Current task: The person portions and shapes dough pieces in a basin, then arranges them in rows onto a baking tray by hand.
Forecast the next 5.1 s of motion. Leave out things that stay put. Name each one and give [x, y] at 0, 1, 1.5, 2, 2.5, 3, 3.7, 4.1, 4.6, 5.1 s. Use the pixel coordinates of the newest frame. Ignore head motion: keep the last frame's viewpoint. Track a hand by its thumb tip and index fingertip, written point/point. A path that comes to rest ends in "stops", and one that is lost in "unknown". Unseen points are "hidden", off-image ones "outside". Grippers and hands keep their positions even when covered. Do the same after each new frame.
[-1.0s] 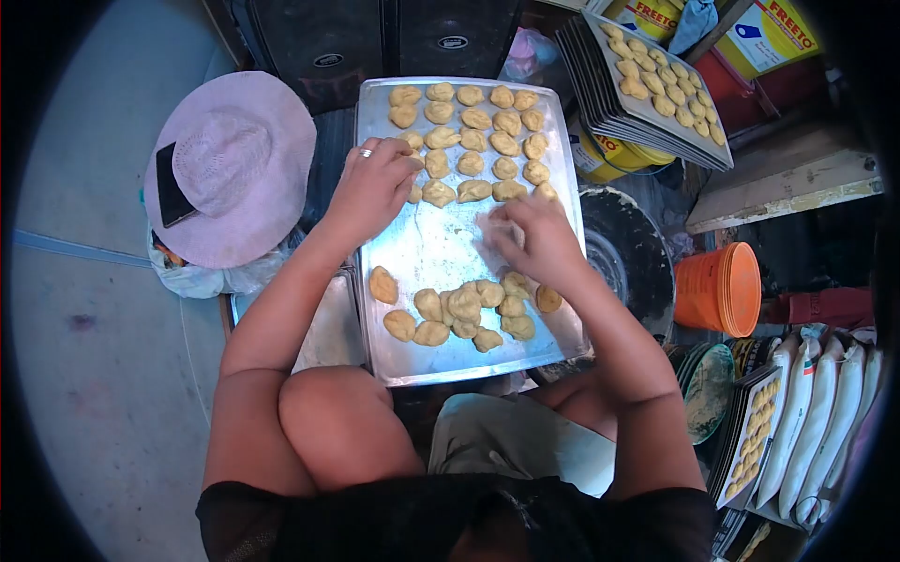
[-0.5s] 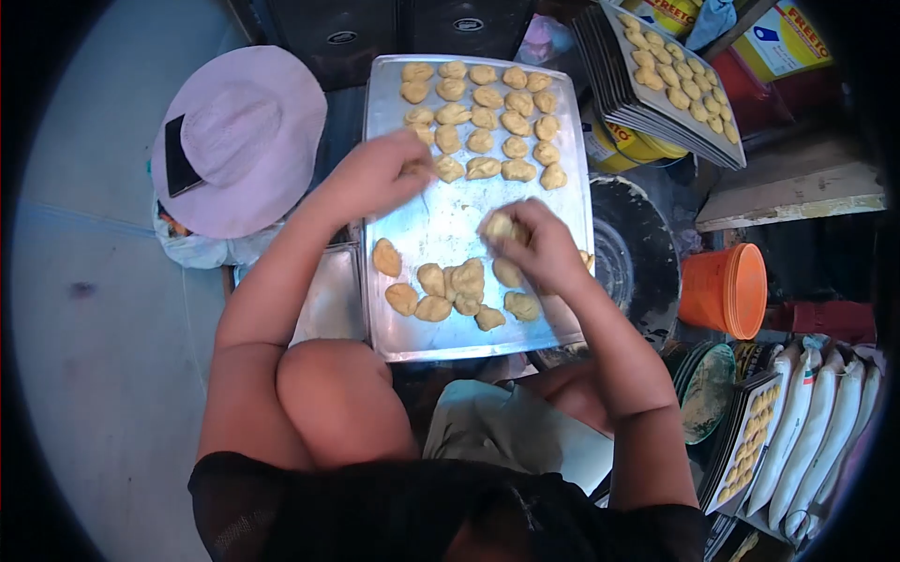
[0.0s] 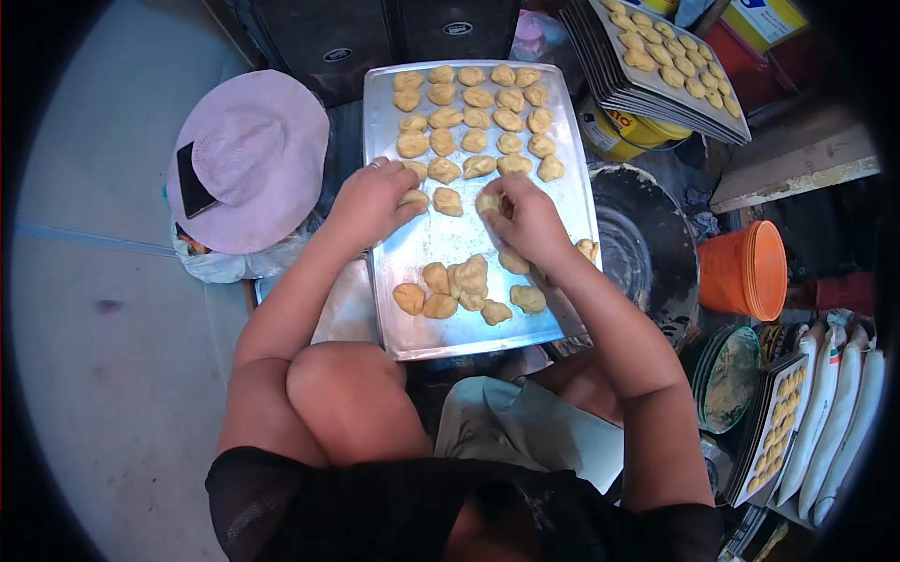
yellow dough piece: [436, 277] [436, 277] [437, 278] [416, 248] [420, 237] [423, 239] hidden hidden hidden [426, 230]
yellow dough piece: [515, 259] [515, 259] [557, 189] stops
yellow dough piece: [456, 280] [456, 280] [456, 280] [456, 280] [454, 249] [455, 229] hidden hidden [456, 227] [455, 228]
yellow dough piece: [472, 281] [472, 281] [472, 281] [472, 281] [466, 262] [467, 245] [491, 230] stops
yellow dough piece: [477, 266] [477, 266] [477, 266] [477, 266] [478, 245] [483, 241] [515, 225] [520, 216] stops
yellow dough piece: [472, 299] [472, 299] [472, 299] [472, 299] hidden hidden [533, 226] [557, 217] hidden hidden
left hand: [421, 206]/[416, 184] [471, 236]/[475, 212] [426, 290]/[446, 261] [405, 257]/[401, 240] [412, 248]/[403, 230] [416, 248]/[412, 215] [476, 243]/[493, 225] [486, 243]/[499, 220] [455, 237]/[456, 217] [437, 241]/[443, 222]
right hand: [486, 214]/[491, 193] [554, 209]/[559, 198] [574, 204]/[572, 190] [569, 197]/[564, 189] [467, 272]/[464, 241] [475, 262]/[471, 228] [523, 236]/[519, 214] [563, 229]/[564, 206] [529, 228]/[531, 191] [528, 200]/[517, 189]

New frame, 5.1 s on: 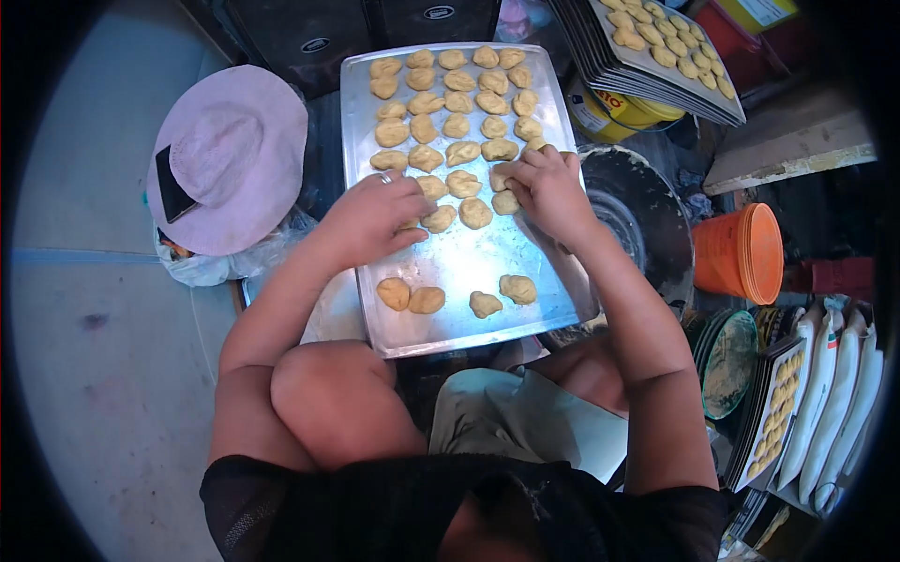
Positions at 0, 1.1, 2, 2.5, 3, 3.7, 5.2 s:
yellow dough piece: [392, 294] [398, 260] stops
yellow dough piece: [426, 299] [426, 299] [426, 299] [426, 299] [426, 299] [448, 274] [439, 257]
yellow dough piece: [485, 303] hidden [505, 242] [520, 236] stops
yellow dough piece: [517, 288] hidden [496, 269] [492, 246] [488, 246] [491, 264] [485, 253]
yellow dough piece: [575, 239] [575, 239] [575, 239] [576, 240] [554, 231] hidden [556, 248]
left hand: [420, 233]/[425, 213] [396, 273]/[402, 251] [461, 285]/[482, 260] [467, 259]/[483, 247] [429, 240]/[440, 212] [440, 313]/[442, 293] [413, 233]/[405, 209]
right hand: [515, 185]/[503, 174] [450, 291]/[439, 271] [512, 279]/[499, 242] [567, 251]/[557, 233] [562, 242]/[559, 225] [505, 261]/[500, 237] [534, 110]/[543, 91]

